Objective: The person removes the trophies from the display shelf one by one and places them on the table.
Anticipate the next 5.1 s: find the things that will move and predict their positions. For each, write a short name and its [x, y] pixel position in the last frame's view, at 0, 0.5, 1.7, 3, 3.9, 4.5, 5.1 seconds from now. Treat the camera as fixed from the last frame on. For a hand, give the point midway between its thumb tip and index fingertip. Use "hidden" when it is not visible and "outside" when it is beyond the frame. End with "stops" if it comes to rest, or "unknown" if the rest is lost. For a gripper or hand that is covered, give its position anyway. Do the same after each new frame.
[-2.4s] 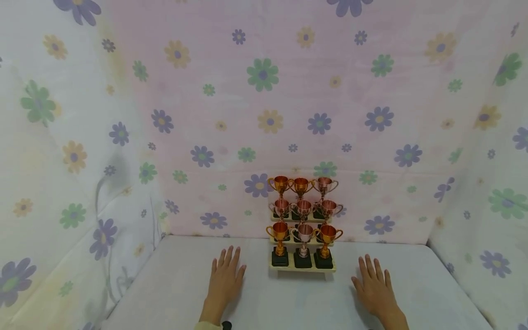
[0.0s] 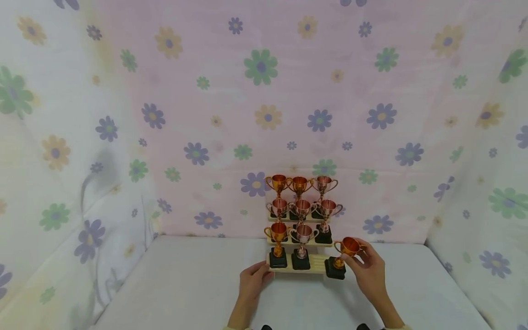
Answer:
gold trophy with black base: [342, 257] [355, 249] [344, 235] stops
right hand: [340, 246] [354, 239] [340, 224] [341, 261] [296, 246] [297, 241] [303, 230]

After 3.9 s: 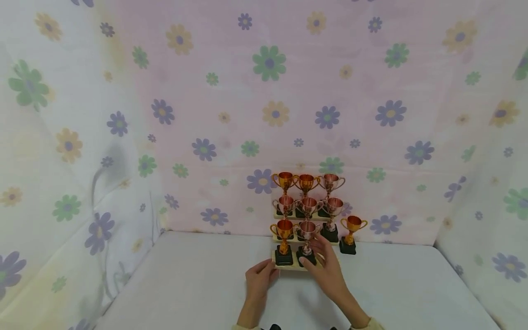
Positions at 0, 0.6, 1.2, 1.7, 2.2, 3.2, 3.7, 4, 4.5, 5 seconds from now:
rose-pink trophy with black base: [307, 243] [307, 243] [306, 242] [306, 243] [309, 249] [385, 281] [393, 257] [385, 244] [374, 239] [374, 239]
right hand: [302, 244] [303, 239] [309, 228] [301, 226] [302, 237] [384, 268] [392, 247] [384, 233] [373, 226] [373, 228]

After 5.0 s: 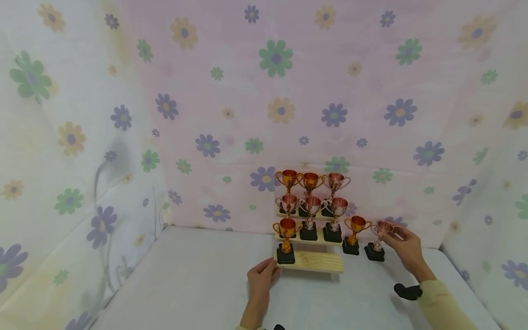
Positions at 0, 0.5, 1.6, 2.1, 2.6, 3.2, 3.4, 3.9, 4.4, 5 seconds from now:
gold trophy with black base: [286, 241] [286, 241] [286, 241] [286, 241] [286, 241] [286, 241] [287, 240] [286, 241] [291, 245] [332, 268]

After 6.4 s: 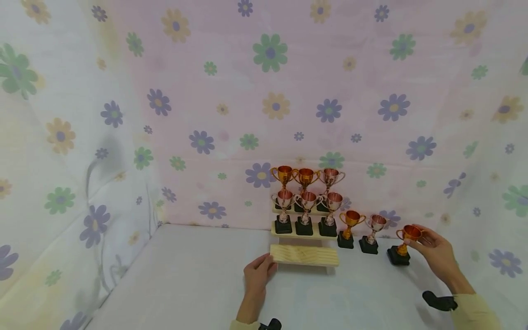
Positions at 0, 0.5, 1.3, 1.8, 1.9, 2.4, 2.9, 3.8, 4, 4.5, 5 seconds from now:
rose-pink trophy with black base: [331, 214] [331, 214] [331, 214] [331, 214] [331, 214] [331, 214] [331, 214] [332, 216] [334, 218] [344, 232] [356, 251]
right hand: [403, 233] [396, 227] [397, 233] [380, 271] [372, 274] [343, 244] [335, 203] [329, 199] [333, 202] [344, 221] [354, 242]

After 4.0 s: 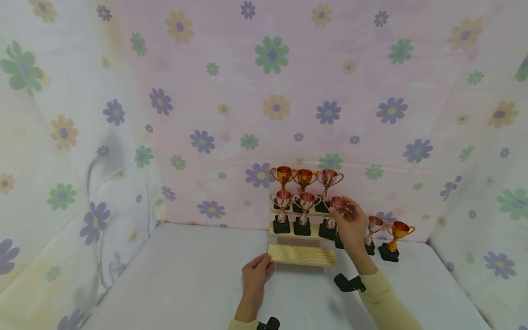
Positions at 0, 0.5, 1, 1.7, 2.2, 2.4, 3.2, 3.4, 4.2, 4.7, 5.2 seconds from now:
rose-pink trophy with black base: [332, 218] [342, 232] [353, 250] [353, 253] [352, 249] [352, 250] [354, 245] stops
right hand: [332, 202] [342, 221] [352, 242] [349, 240] [349, 235] [349, 235] [348, 247] [347, 262] [317, 239] [307, 211] [307, 200]

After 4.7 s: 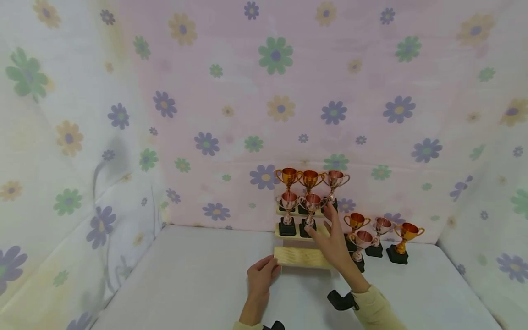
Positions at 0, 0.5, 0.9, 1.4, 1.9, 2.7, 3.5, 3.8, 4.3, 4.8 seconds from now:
rose-pink trophy with black base: [310, 215] [310, 215] [309, 216] [314, 223] [327, 258] [371, 273] [384, 257] [382, 254] stops
right hand: [313, 213] [313, 202] [310, 200] [312, 210] [325, 250] [372, 264] [385, 244] [383, 242] [383, 240] [381, 247]

